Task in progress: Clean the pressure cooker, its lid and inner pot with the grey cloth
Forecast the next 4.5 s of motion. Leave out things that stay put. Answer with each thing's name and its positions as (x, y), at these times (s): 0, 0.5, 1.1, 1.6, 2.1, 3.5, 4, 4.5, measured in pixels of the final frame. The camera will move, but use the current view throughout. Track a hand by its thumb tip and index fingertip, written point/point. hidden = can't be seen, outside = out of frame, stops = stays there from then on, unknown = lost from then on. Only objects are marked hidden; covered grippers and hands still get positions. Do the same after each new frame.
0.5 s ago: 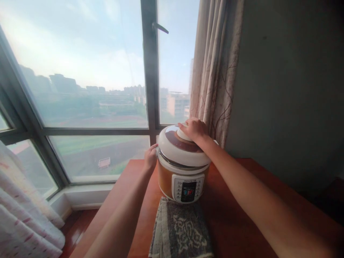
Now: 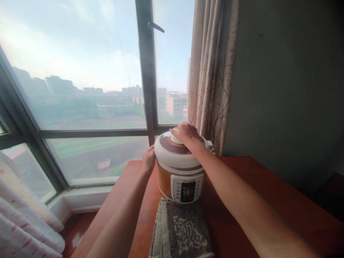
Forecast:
white and brown pressure cooker lid: (181, 149) (181, 151) (182, 151) (181, 150) (183, 149) (209, 148) (232, 151) (231, 152)
gold and white pressure cooker: (181, 174) (181, 174) (181, 174) (181, 174) (181, 174) (209, 172) (229, 175) (229, 176)
right hand: (170, 129)/(178, 130) (173, 131)/(180, 132) (173, 131)/(180, 133) (172, 134)/(178, 135) (212, 136)/(210, 138) (239, 146)/(238, 147) (263, 155)/(264, 156) (273, 164)/(271, 158)

